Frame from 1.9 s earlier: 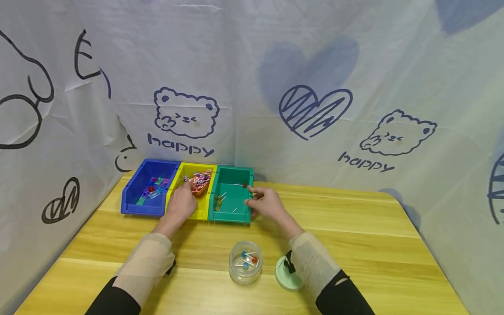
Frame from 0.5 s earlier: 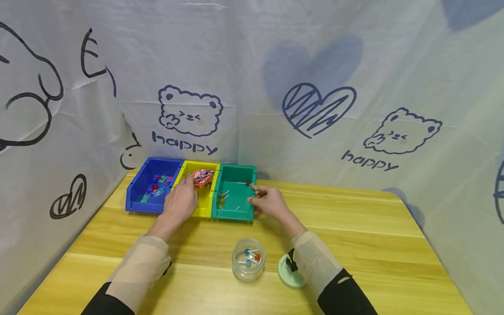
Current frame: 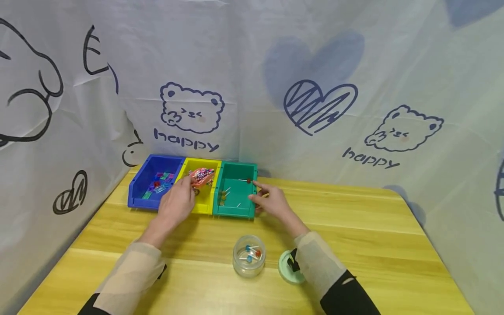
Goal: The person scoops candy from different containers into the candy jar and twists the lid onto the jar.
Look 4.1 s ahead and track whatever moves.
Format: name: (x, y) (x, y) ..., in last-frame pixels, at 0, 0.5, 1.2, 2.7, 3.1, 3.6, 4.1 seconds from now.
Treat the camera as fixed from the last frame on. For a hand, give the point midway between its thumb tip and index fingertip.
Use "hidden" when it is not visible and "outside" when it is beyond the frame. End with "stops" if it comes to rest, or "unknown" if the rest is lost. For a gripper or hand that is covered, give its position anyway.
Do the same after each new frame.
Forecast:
small pink plastic scoop: (202, 178) (206, 180) (221, 194) (235, 240) (237, 244) (238, 247) (244, 248)
left hand: (194, 182) (198, 185) (208, 200) (220, 241) (222, 242) (225, 243) (230, 243)
right hand: (249, 187) (261, 193) (255, 237) (252, 247) stops

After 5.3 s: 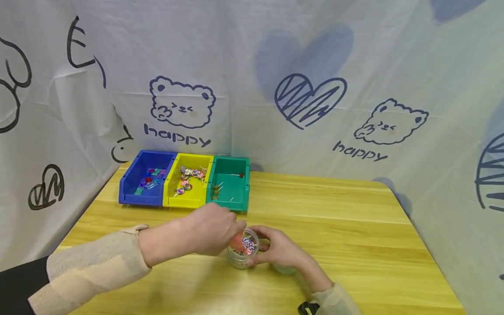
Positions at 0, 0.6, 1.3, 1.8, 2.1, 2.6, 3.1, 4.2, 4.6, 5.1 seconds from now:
small pink plastic scoop: (237, 242) (233, 230) (232, 211) (220, 191) (210, 185) (193, 177) (171, 165) (144, 185) (141, 187) (140, 190)
left hand: (227, 231) (220, 225) (218, 213) (205, 199) (197, 194) (183, 186) (163, 173) (139, 183) (143, 179) (145, 184)
right hand: (245, 241) (245, 240) (244, 235) (248, 191) (248, 176) stops

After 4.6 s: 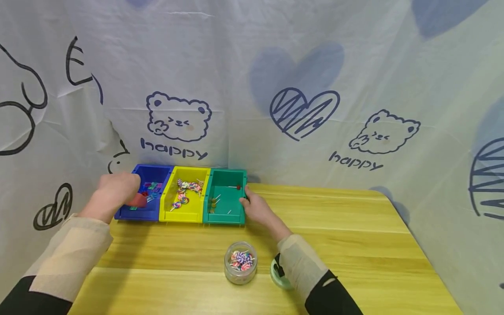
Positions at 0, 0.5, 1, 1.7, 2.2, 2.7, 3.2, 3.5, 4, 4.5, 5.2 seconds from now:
small pink plastic scoop: (137, 200) (135, 203) (138, 202) (142, 200) (148, 197) (154, 194) (157, 189) (157, 188) (152, 187) stops

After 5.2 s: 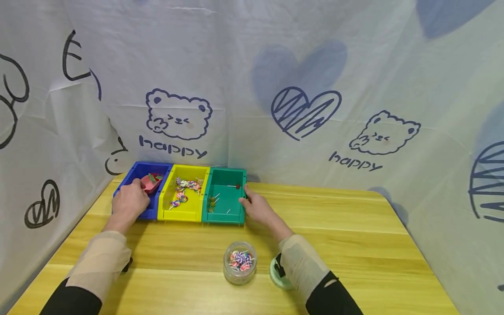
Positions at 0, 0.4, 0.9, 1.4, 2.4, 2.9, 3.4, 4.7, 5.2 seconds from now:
small pink plastic scoop: (150, 184) (152, 184) (152, 182) (151, 178) (156, 168) (175, 175) (193, 193) (219, 245) (220, 254)
left hand: (147, 189) (149, 192) (147, 188) (146, 186) (151, 178) (166, 185) (181, 204) (202, 249) (204, 256)
right hand: (241, 188) (241, 189) (241, 188) (241, 189) (244, 190) (253, 205) (251, 242) (246, 254) (246, 253)

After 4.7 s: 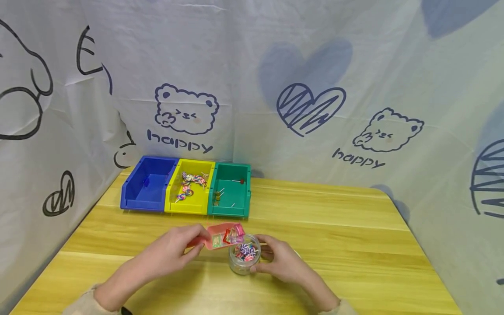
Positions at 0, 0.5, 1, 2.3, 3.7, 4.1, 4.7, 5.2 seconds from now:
small pink plastic scoop: (224, 236) (226, 245) (227, 245) (236, 243) (234, 216) (225, 199) (220, 187) (229, 192)
left hand: (208, 240) (210, 246) (211, 246) (231, 241) (223, 218) (216, 206) (215, 192) (220, 190)
right hand: (250, 246) (250, 246) (249, 246) (249, 246) (249, 245) (251, 233) (253, 190) (249, 185)

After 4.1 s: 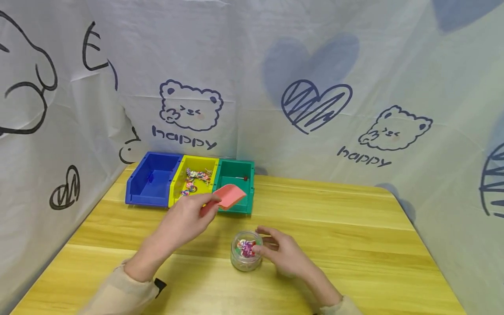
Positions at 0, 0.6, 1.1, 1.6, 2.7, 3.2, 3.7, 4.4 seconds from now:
small pink plastic scoop: (228, 196) (223, 184) (232, 189) (233, 192) (226, 192) (227, 195) (230, 199) hidden
left hand: (219, 203) (218, 189) (224, 187) (223, 189) (228, 182) (231, 182) (231, 190) (229, 197)
right hand: (254, 231) (257, 187) (252, 182) stops

